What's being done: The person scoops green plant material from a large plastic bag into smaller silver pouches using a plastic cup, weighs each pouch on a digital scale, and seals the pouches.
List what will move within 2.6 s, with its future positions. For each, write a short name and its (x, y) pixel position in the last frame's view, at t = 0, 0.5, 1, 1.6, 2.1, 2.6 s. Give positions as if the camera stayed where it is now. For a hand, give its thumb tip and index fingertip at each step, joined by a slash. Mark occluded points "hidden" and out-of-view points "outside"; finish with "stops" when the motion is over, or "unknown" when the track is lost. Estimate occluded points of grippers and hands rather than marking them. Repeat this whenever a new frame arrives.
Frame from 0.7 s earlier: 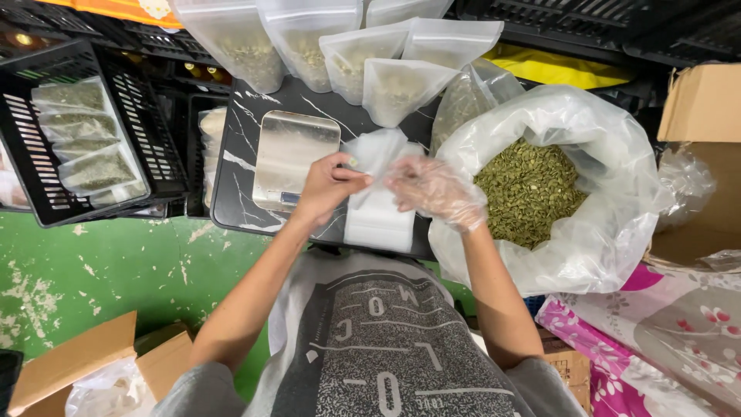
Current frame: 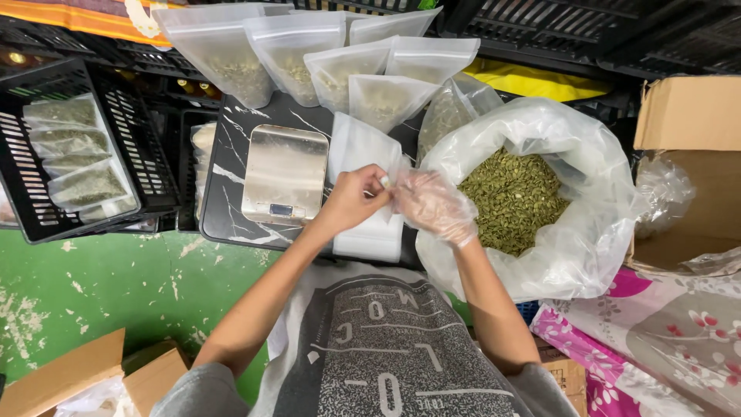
empty translucent zip pouch: (364, 151) (350, 137) (347, 139) (332, 140) (298, 138) (292, 135)
left hand: (393, 192)/(387, 186) (381, 174)/(375, 185) (375, 172)/(371, 185) (366, 164)/(360, 177) (343, 174)/(336, 180) (332, 168)/(326, 175)
right hand: (390, 189)/(394, 203) (382, 177)/(396, 184) (387, 172)/(388, 184) (377, 163)/(368, 157) (363, 171)/(356, 172) (350, 159)/(342, 152)

